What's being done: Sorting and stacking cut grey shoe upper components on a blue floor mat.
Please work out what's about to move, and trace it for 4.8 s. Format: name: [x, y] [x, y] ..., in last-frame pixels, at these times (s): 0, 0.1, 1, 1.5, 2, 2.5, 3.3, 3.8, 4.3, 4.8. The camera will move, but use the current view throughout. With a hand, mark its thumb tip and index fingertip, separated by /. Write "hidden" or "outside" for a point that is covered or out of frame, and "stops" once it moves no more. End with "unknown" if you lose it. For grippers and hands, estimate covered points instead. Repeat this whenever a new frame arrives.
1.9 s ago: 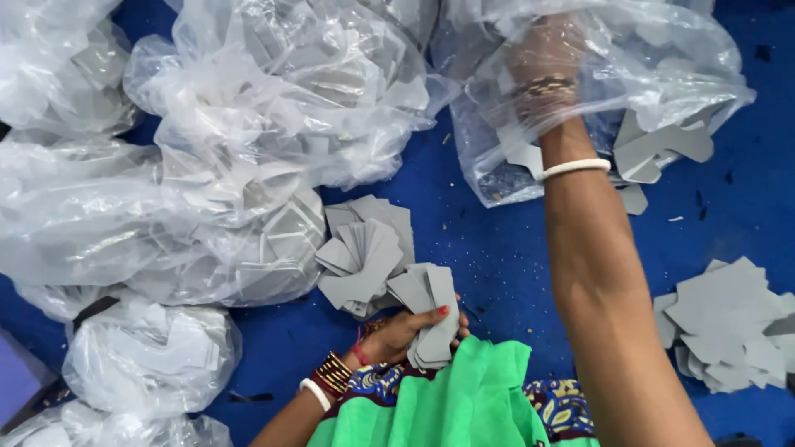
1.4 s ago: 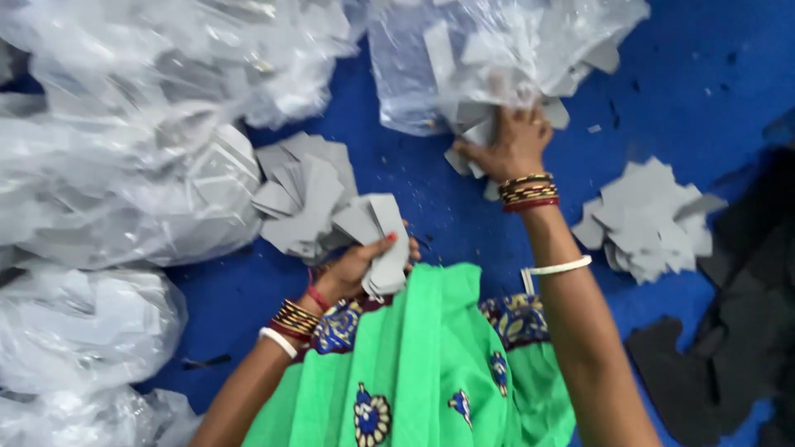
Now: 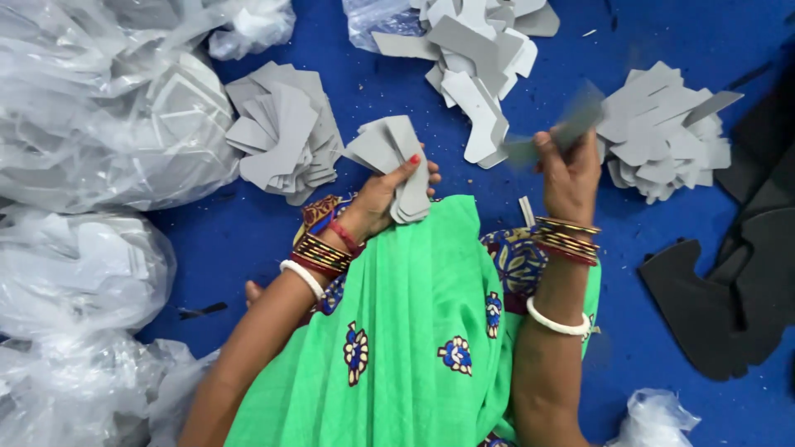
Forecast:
grey cut shoe piece: [559, 130] [509, 140] hidden hidden hidden hidden hidden hidden hidden hidden
grey cut shoe piece: hidden hidden hidden [495, 125] [473, 126] [403, 156] hidden hidden hidden hidden
grey cut shoe piece: hidden hidden hidden hidden [495, 118] [495, 118] [627, 113] [608, 124] stops
grey cut shoe piece: [470, 45] [470, 45] [470, 45] [470, 45] [470, 45] [470, 45] [470, 45] [472, 42] [486, 94] [417, 160]
left hand: [411, 158]/[424, 148] [416, 161]/[427, 149] [422, 176]/[421, 157] [424, 179]/[421, 161] [415, 169]/[418, 155] [402, 162]/[428, 157] [418, 169]/[424, 149] [424, 181]/[428, 161] [421, 175]/[427, 156] [426, 179]/[432, 139]
right hand: [539, 134]/[553, 131] [503, 151]/[522, 119] [488, 141]/[497, 128] [577, 132]/[597, 123] [488, 140]/[499, 132] [423, 162]/[421, 145] [615, 139]/[642, 126] [476, 71]/[503, 29] [505, 109]/[504, 103] [474, 116]/[495, 107]

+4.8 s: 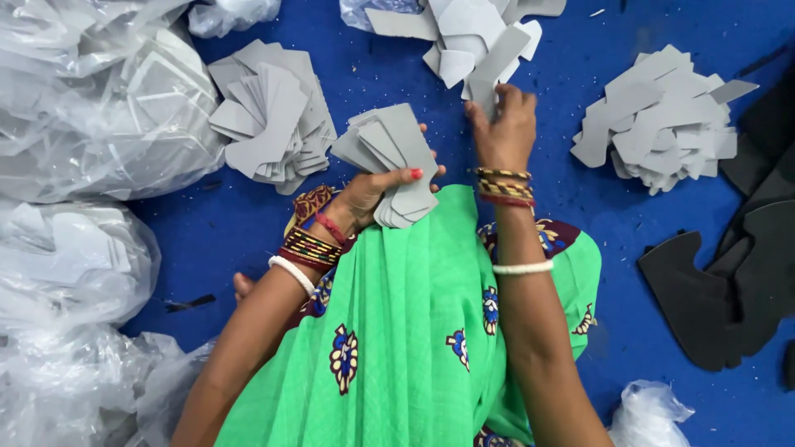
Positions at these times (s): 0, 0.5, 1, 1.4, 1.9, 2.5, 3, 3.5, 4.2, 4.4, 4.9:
grey cut shoe piece: [493, 70] [558, 89] [659, 114] [659, 114] [659, 114] [659, 114] [659, 114] [659, 114] hidden hidden hidden
grey cut shoe piece: hidden [510, 105] [510, 105] [509, 107] [394, 152] hidden hidden hidden hidden hidden hidden
grey cut shoe piece: hidden hidden hidden hidden hidden [475, 113] [407, 140] hidden hidden hidden hidden
grey cut shoe piece: hidden hidden hidden hidden hidden hidden hidden [487, 0] [621, 89] stops
grey cut shoe piece: hidden hidden hidden hidden hidden hidden hidden hidden [443, 34] [443, 34] [432, 120]
left hand: [419, 172]/[426, 128] [408, 162]/[419, 139] [418, 174]/[425, 142] [410, 164]/[419, 137] [407, 162]/[420, 138] [400, 151]/[419, 138] [399, 154]/[424, 156] [409, 169]/[424, 142] [411, 170]/[423, 145] [411, 170]/[422, 143] [409, 161]/[421, 134]
right hand: [471, 104]/[493, 95] [552, 114]/[573, 107] [511, 124]/[529, 119] [510, 122]/[517, 112] [429, 171]/[443, 163] [473, 102]/[502, 86] [441, 161]/[422, 164] [495, 9]/outside [570, 96]/[567, 79] [469, 70]/[475, 36] [449, 164]/[455, 158]

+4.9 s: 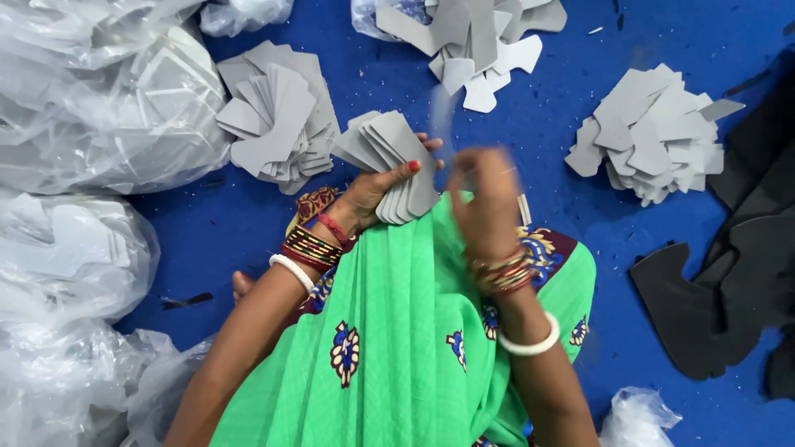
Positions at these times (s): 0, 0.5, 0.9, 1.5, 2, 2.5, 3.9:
grey cut shoe piece: [442, 124] [412, 158] hidden hidden hidden hidden hidden
grey cut shoe piece: [410, 30] [418, 25] [506, 54] [627, 107] hidden hidden hidden
grey cut shoe piece: hidden hidden hidden hidden [494, 13] [415, 155] hidden
left hand: [414, 164]/[426, 138] [418, 167]/[432, 150] [411, 161]/[427, 144] [416, 161]/[429, 146] [410, 155]/[423, 137] [410, 153]/[425, 136] [416, 151]/[436, 152]
right hand: [454, 169]/[461, 163] [456, 39]/[448, 15] [505, 79]/[519, 74] [454, 39]/[436, 15] [510, 37]/[526, 25] [433, 179]/[436, 155] [491, 119]/[503, 89]

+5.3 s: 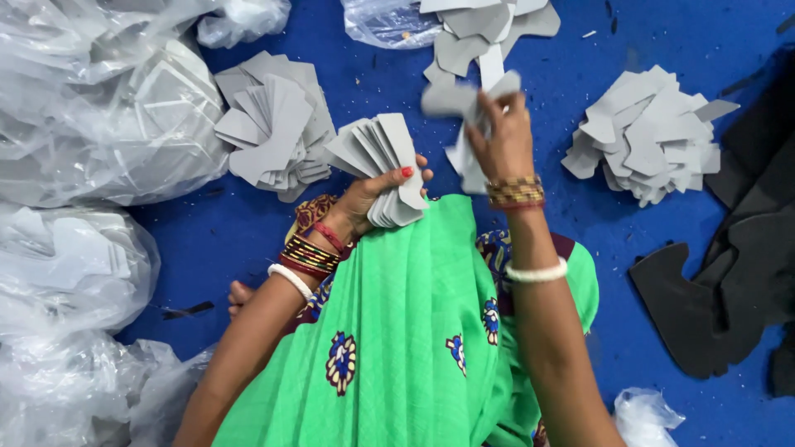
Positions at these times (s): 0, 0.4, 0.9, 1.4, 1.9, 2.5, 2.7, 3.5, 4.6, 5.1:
grey cut shoe piece: hidden [451, 137] [443, 146] [530, 162] [609, 128] [609, 128] [609, 128] [609, 128] hidden hidden
grey cut shoe piece: hidden hidden hidden [468, 131] [462, 126] [486, 131] [411, 155] [402, 169] hidden hidden
grey cut shoe piece: hidden hidden hidden hidden hidden [466, 133] [466, 133] [463, 131] [612, 115] [612, 115]
grey cut shoe piece: [470, 97] [483, 114] [483, 114] [483, 114] [483, 114] [483, 114] [483, 114] [483, 114] [483, 114] [472, 124]
right hand: [470, 132]/[480, 94] [482, 142]/[482, 126] [459, 161]/[462, 150] [561, 151]/[549, 152] [471, 148]/[469, 121] [492, 142]/[498, 131] [436, 175]/[433, 169] [464, 127]/[464, 121] [623, 138]/[622, 116] [494, 120]/[477, 89]

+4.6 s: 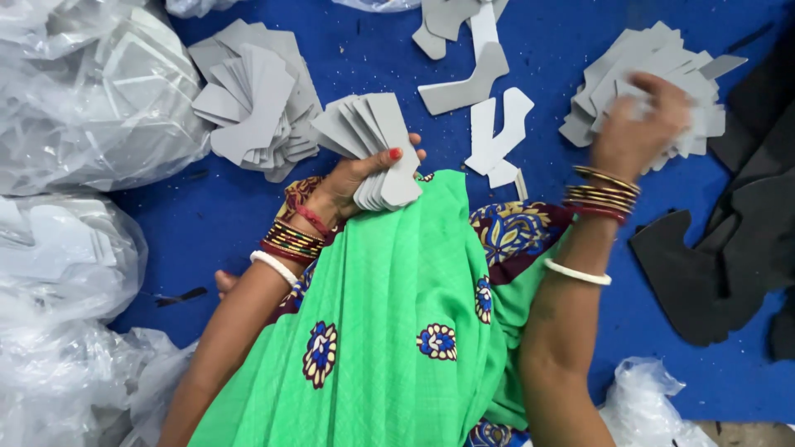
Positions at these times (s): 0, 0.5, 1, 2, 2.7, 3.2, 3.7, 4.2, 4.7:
grey cut shoe piece: [470, 87] [463, 92] [470, 78] [481, 81] [406, 135] [405, 149] hidden hidden hidden
grey cut shoe piece: [509, 127] [509, 127] [509, 127] [509, 127] [509, 127] [513, 134] [495, 125] [387, 128] hidden
left hand: [398, 153]/[415, 140] [398, 153]/[417, 141] [399, 154]/[418, 143] [400, 155]/[418, 144] [395, 146]/[419, 142] [397, 153]/[419, 144] [389, 138]/[420, 140] [387, 140]/[418, 132] [404, 154]/[416, 134]
right hand: [631, 105]/[631, 81] [492, 89]/[474, 55] [487, 89]/[501, 82] [493, 96]/[513, 80] [429, 186]/[420, 167] [506, 147]/[532, 102] [492, 137]/[502, 124] [414, 182]/[404, 164] [389, 189]/[412, 183]

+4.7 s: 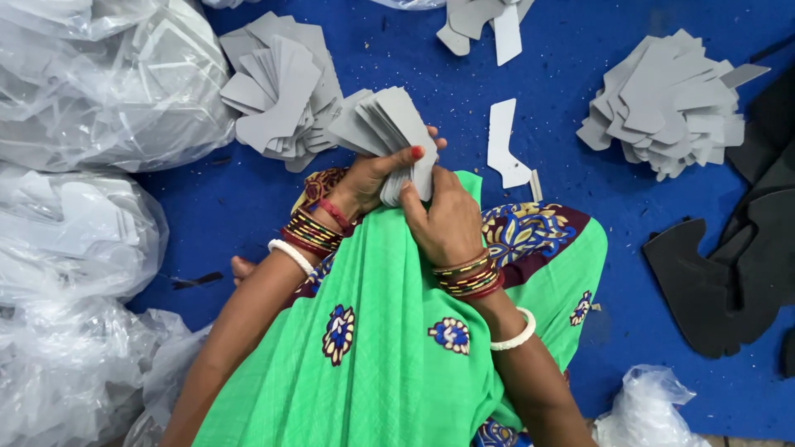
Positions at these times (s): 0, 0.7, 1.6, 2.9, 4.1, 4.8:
grey cut shoe piece: [503, 147] [503, 140] [515, 107] hidden hidden hidden
grey cut shoe piece: hidden hidden hidden hidden [550, 58] [537, 80]
left hand: [419, 151]/[432, 131] [415, 140]/[431, 129] [413, 139]/[431, 127] [408, 146]/[428, 136] [404, 137]/[423, 127] [408, 135]/[423, 126]
right hand: [403, 185]/[426, 180] [496, 172]/[516, 157] [516, 135]/[507, 128] [441, 66]/[481, 13] [514, 124]/[516, 91] [565, 82]/[561, 47]

